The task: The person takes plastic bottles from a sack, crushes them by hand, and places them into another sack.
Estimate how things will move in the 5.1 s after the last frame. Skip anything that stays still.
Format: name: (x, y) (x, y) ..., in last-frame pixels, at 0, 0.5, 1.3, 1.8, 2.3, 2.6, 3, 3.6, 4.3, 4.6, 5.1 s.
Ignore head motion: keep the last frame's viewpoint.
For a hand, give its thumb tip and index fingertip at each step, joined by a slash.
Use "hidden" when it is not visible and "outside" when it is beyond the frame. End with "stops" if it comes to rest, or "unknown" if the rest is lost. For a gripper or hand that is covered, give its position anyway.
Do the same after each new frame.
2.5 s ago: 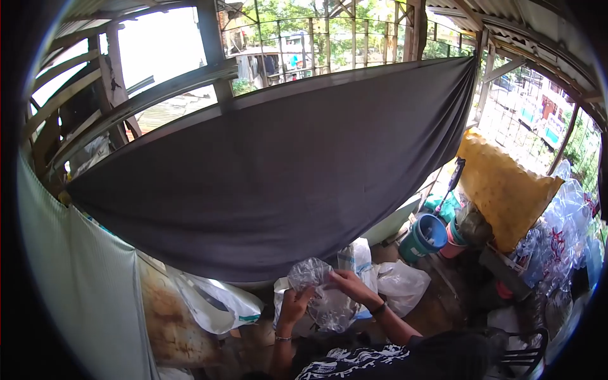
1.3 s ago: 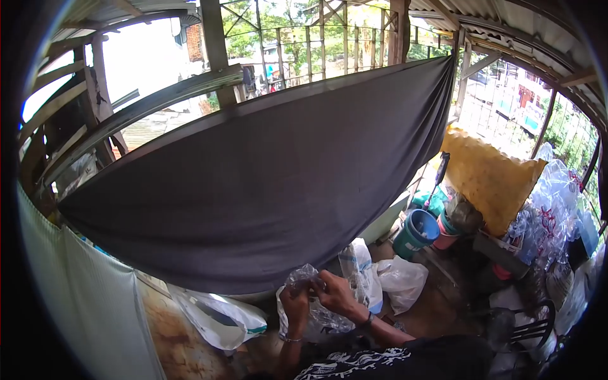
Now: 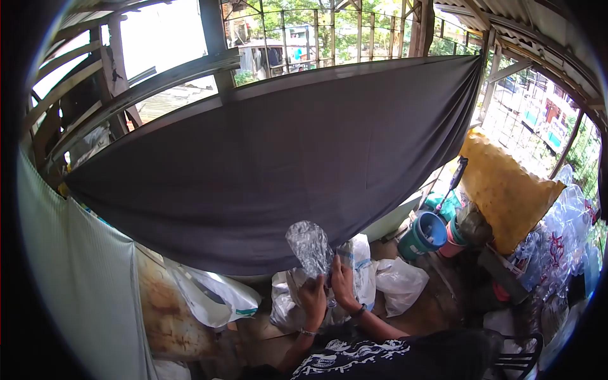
crumpled clear plastic bottle: (310, 249) (283, 251) (282, 258) (298, 252) (314, 241) (331, 244) (330, 253) (306, 268) (265, 286) (272, 286) (294, 275)
left hand: (321, 276)/(321, 286) (293, 273)/(286, 267) (269, 277)/(280, 290) (283, 275)/(294, 290) (326, 268)/(321, 267) (332, 273)/(327, 282) (338, 274)/(340, 278) (300, 278)/(306, 287) (248, 275)/(260, 289) (266, 284)/(256, 274) (289, 272)/(287, 272)
right hand: (337, 258)/(329, 273) (291, 289)/(297, 278) (301, 279)/(293, 291) (309, 270)/(305, 290) (329, 274)/(327, 272) (352, 258)/(339, 273) (354, 264)/(352, 278) (327, 272)/(322, 286) (275, 282)/(275, 293) (284, 274)/(286, 281) (292, 277)/(296, 264)

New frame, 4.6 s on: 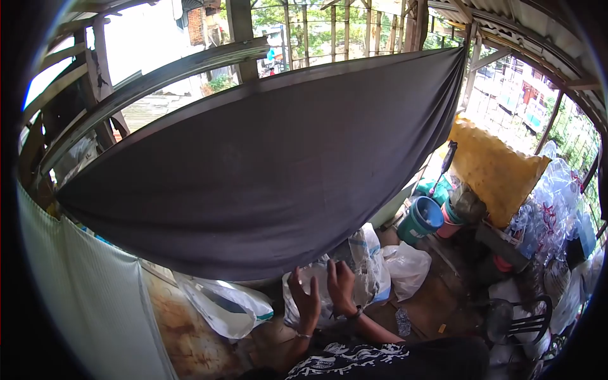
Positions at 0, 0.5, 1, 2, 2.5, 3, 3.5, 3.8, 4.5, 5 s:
crumpled clear plastic bottle: (316, 278) (337, 263) (365, 248) (355, 252) (316, 251) (322, 256) (327, 258) (345, 247) (365, 244) (359, 254)
left hand: (313, 278)/(297, 270) (331, 261)/(328, 262) (362, 248)/(357, 257) (349, 267)/(354, 276) (318, 282)/(321, 288) (317, 285)/(318, 281) (336, 283)/(337, 281) (352, 275)/(350, 276) (375, 262)/(367, 270) (363, 269)/(353, 259)
right hand: (328, 264)/(328, 272) (336, 265)/(336, 252) (372, 232)/(370, 244) (377, 248)/(371, 265) (348, 269)/(340, 284) (338, 277)/(336, 285) (340, 293)/(336, 292) (355, 285)/(353, 284) (383, 267)/(377, 266) (381, 271)/(373, 272)

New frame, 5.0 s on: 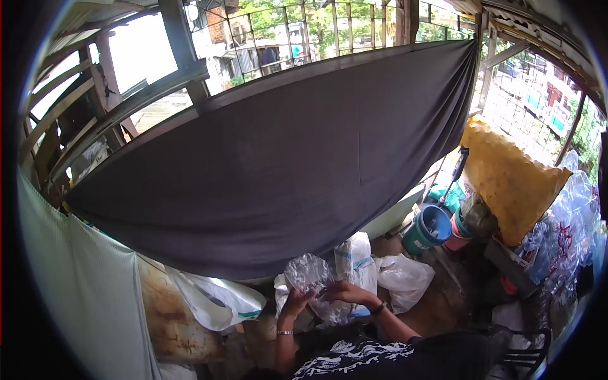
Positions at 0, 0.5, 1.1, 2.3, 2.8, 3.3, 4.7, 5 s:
crumpled clear plastic bottle: (310, 275) (268, 291) (234, 297) (269, 269) (294, 255) (348, 255) (233, 282) (238, 285)
left hand: (308, 292)/(308, 278) (256, 298)/(269, 271) (236, 290)/(229, 276) (287, 276)/(288, 278) (307, 274)/(316, 281) (334, 280)/(329, 279) (233, 272)/(236, 268) (221, 274)/(239, 263)
right hand: (329, 297)/(323, 296) (287, 302)/(284, 295) (243, 325)/(249, 296) (290, 299)/(297, 292) (335, 271)/(329, 279) (363, 254)/(347, 266) (228, 294)/(237, 275) (230, 289)/(240, 273)

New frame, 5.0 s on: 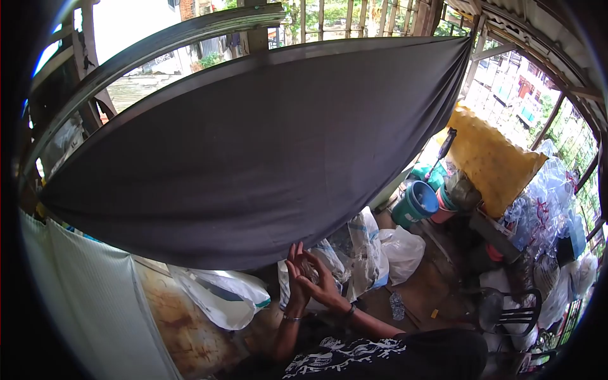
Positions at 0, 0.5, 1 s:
crumpled clear plastic bottle: (306, 269) (314, 264) (335, 247)
left hand: (284, 261)/(296, 244) (327, 266)/(312, 253) (323, 247)/(327, 253)
right hand: (299, 277)/(305, 255) (322, 256)/(322, 254) (354, 252)/(349, 269)

